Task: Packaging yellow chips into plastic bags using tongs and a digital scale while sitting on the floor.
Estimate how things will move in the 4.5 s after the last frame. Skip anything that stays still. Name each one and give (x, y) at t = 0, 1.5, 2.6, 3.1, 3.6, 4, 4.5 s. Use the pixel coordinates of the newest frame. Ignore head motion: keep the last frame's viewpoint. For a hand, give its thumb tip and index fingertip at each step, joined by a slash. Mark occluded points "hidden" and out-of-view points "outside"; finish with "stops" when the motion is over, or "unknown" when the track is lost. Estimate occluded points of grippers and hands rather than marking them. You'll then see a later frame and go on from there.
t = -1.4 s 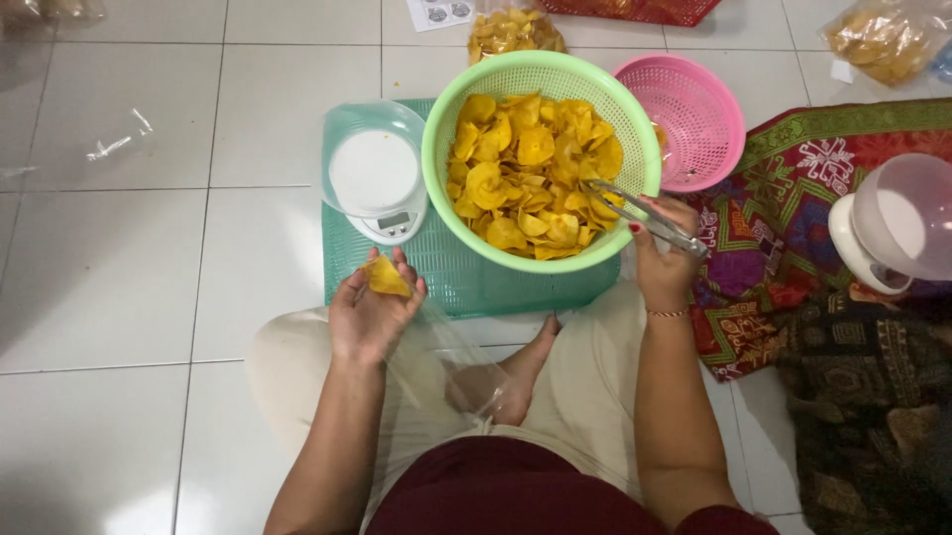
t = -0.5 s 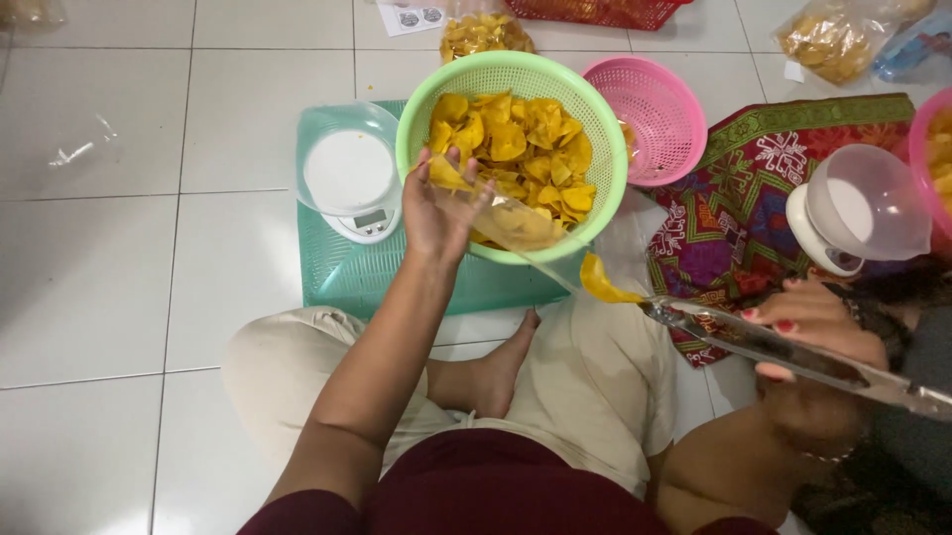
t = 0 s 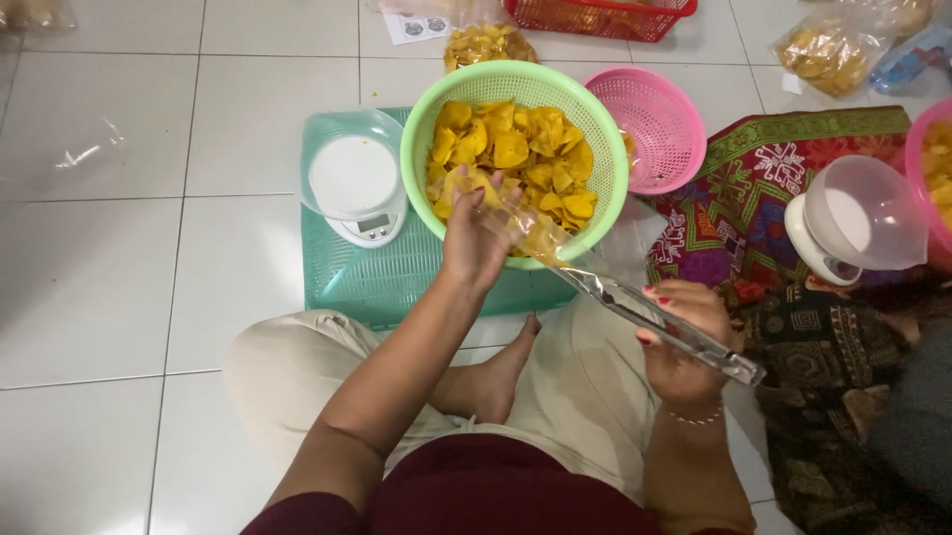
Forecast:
metal tongs: (654, 320) (579, 304) (553, 318) (558, 311) (546, 326) (602, 347) (609, 333)
clear plastic bag with chips: (513, 226) (506, 231) (491, 242) (503, 242) (474, 236) (464, 237) (492, 256)
yellow chip: (541, 247) (507, 221) hidden hidden hidden hidden hidden
left hand: (482, 196)/(464, 170) (488, 211)/(501, 191) (471, 222)/(510, 211) (497, 236)/(531, 231) (452, 218)/(474, 207) (429, 206)/(467, 193) (452, 214)/(477, 201)
right hand: (635, 325)/(655, 309) (558, 313)/(583, 300) (542, 335)/(564, 314) (540, 322)/(562, 304) (529, 343)/(554, 322) (577, 376)/(617, 345) (594, 346)/(618, 322)

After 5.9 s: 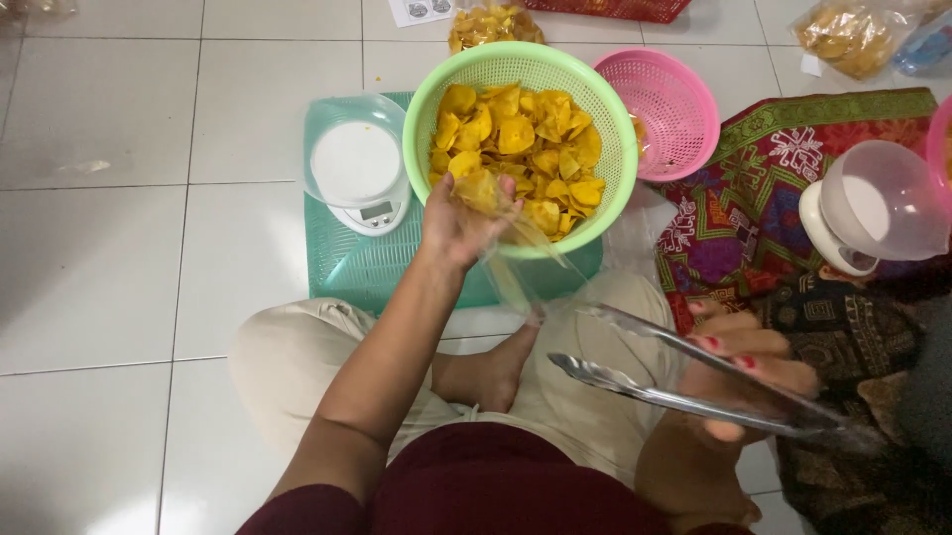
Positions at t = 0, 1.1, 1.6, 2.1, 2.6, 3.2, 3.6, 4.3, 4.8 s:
metal tongs: (707, 379) (593, 213) (598, 187) (658, 183) (736, 329) (667, 343) (695, 236) (606, 165) (630, 152)
clear plastic bag with chips: (513, 242) (423, 341) (429, 337) (436, 306) (500, 241) (510, 246) (459, 259) (436, 309) (433, 317)
yellow chip: hidden hidden hidden hidden (538, 295) (481, 220) (420, 238) (403, 276) (403, 282)
left hand: (449, 175)/(485, 168) (369, 243)/(401, 233) (369, 245)/(399, 238) (370, 226)/(402, 217) (425, 177)/(461, 169) (427, 174)/(454, 160) (367, 200)/(391, 183) (350, 235)/(378, 219) (350, 242)/(376, 224)
right hand: (728, 417)/(751, 371) (574, 218)/(631, 195) (582, 191)/(605, 175) (647, 188)/(665, 178) (749, 355)/(767, 316) (627, 358)/(674, 323) (689, 244)/(715, 222) (604, 170)/(621, 159) (614, 150)/(636, 144)

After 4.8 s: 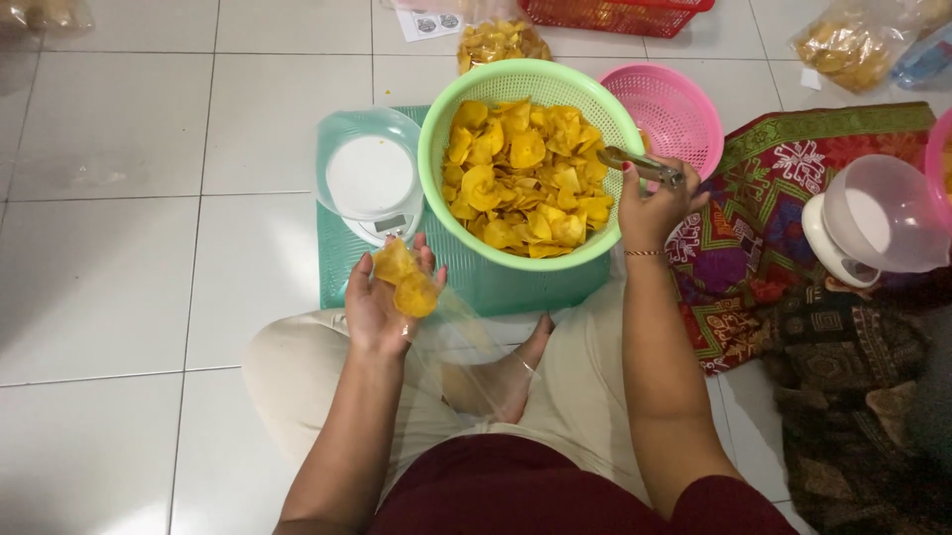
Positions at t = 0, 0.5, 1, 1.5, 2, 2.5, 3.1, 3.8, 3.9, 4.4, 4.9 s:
metal tongs: (640, 166) (643, 175) (598, 220) (618, 157) (646, 152) (642, 145) (653, 189) (618, 191) (614, 194) (623, 183) (663, 204)
right hand: (624, 164)/(646, 158) (629, 176)/(651, 175) (580, 226)/(598, 206) (607, 163)/(615, 146) (631, 152)/(654, 146) (636, 144)/(647, 145) (637, 188)/(659, 184) (614, 196)/(626, 193) (609, 194)/(620, 190) (614, 178)/(627, 175) (659, 200)/(667, 197)

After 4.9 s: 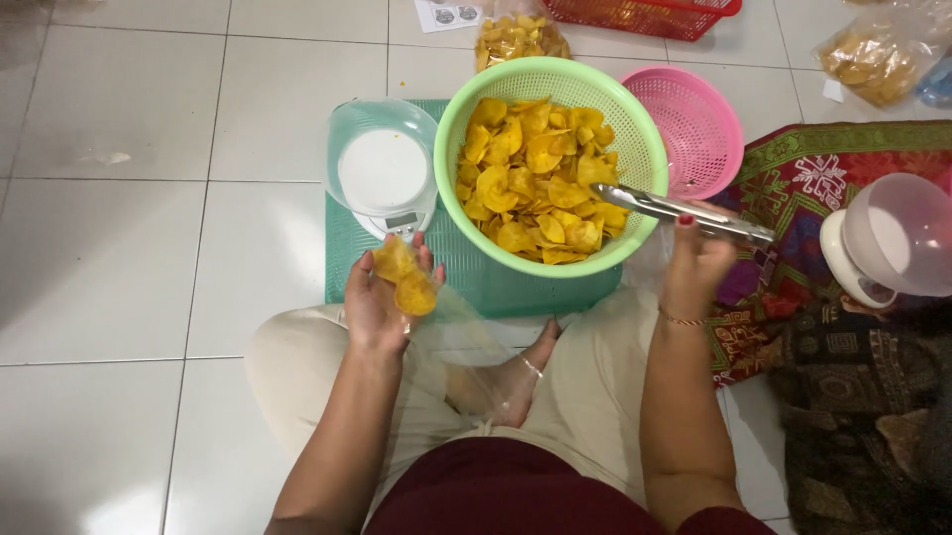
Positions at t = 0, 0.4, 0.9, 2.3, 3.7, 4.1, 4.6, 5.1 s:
metal tongs: (684, 214) (820, 341) (688, 371) (618, 325) (622, 350) (684, 385) (679, 362) (687, 405)
clear plastic bag with chips: (451, 327) (514, 243) (551, 249) (552, 243) (532, 236) (534, 237) (541, 245) (546, 246)
yellow chip: (415, 296) (474, 217) hidden hidden hidden hidden hidden hidden
yellow chip: hidden (687, 288) (574, 272) (545, 238) hidden hidden hidden hidden
left hand: (366, 253)/(390, 235) (419, 171)/(432, 160) (475, 168)/(489, 153) (494, 179)/(516, 159) (499, 174)/(519, 161) (486, 169)/(512, 156) (494, 170)/(522, 166) (487, 165)/(501, 158)
right hand: (681, 210)/(689, 207) (849, 366)/(869, 347) (661, 381)/(686, 357) (607, 341)/(620, 332) (604, 378)/(641, 358) (663, 409)/(716, 408) (665, 372)/(705, 368) (660, 421)/(701, 403)

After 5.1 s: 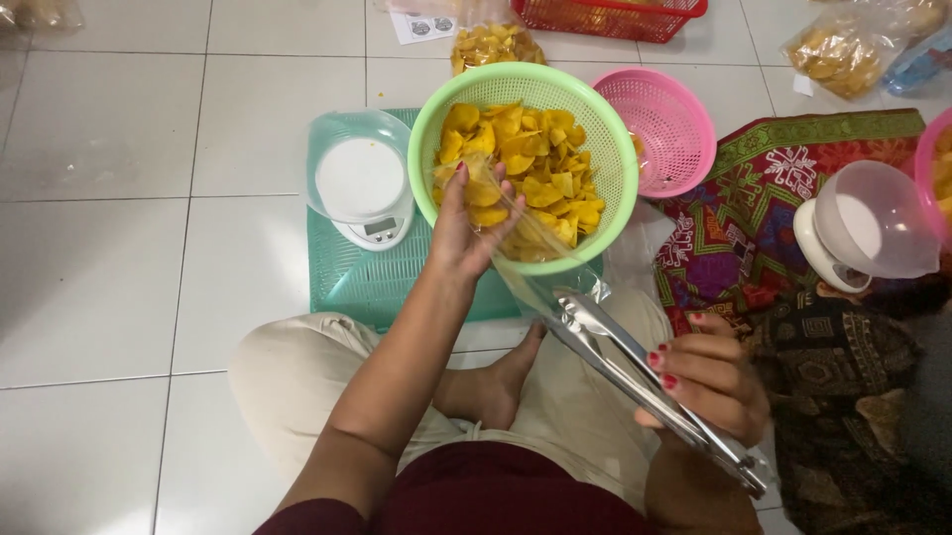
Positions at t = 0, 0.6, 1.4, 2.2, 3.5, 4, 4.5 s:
metal tongs: (657, 389) (712, 296) (634, 205) (577, 145) (582, 156) (606, 175) (617, 187)
clear plastic bag with chips: (524, 245) (447, 254) (389, 337) (395, 335) stops
left hand: (462, 169)/(477, 161) (374, 192)/(394, 172) (329, 256)/(352, 243) (334, 264)/(358, 251) (342, 257)/(364, 250) stops
right hand: (633, 407)/(671, 386) (697, 304)/(730, 283) (623, 209)/(639, 196) (562, 162)/(577, 130) (569, 167)/(582, 146) (592, 180)/(605, 166) (603, 193)/(625, 174)

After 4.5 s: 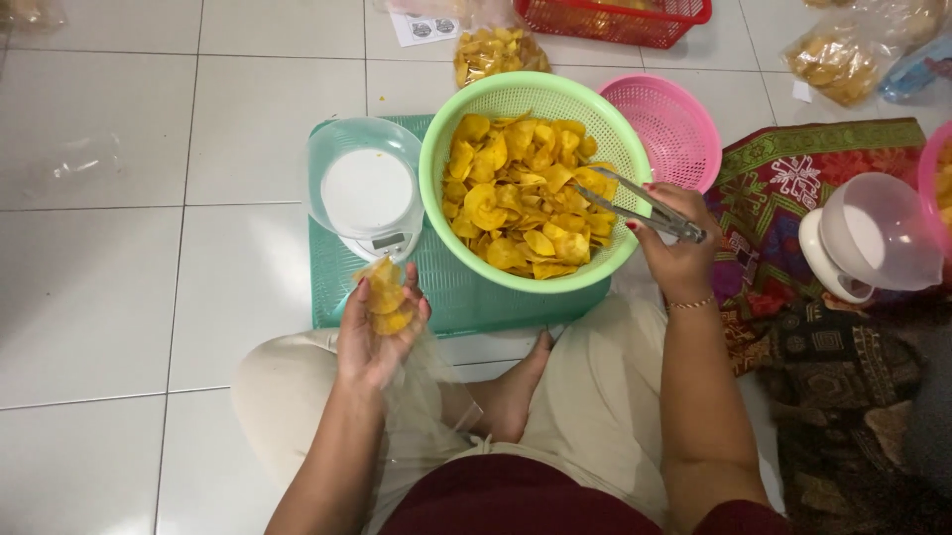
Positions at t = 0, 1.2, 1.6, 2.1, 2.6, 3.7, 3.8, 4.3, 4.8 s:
metal tongs: (640, 207) (669, 223) (614, 168) (631, 183) (749, 285) (655, 377) (659, 381) (628, 355) (618, 353)
clear plastic bag with chips: (412, 357) (415, 359) (403, 367) (403, 367) (469, 295) (547, 284) (547, 283) (544, 277) (525, 280)
yellow chip: hidden hidden hidden (589, 179) (625, 223) (559, 278) (562, 280) (537, 268) hidden
left hand: (359, 280)/(383, 268) (363, 282)/(386, 270) (351, 289)/(373, 278) (352, 288)/(373, 275) (412, 244)/(424, 226) (500, 215)/(529, 203) (497, 216)/(520, 203) (504, 219)/(529, 205) (479, 224)/(500, 214)
right hand: (625, 213)/(649, 194) (641, 230)/(674, 210) (605, 184)/(605, 154) (621, 194)/(620, 177) (748, 300)/(780, 280) (642, 403)/(663, 384) (641, 410)/(666, 393) (607, 377)/(627, 368) (608, 385)/(628, 366)

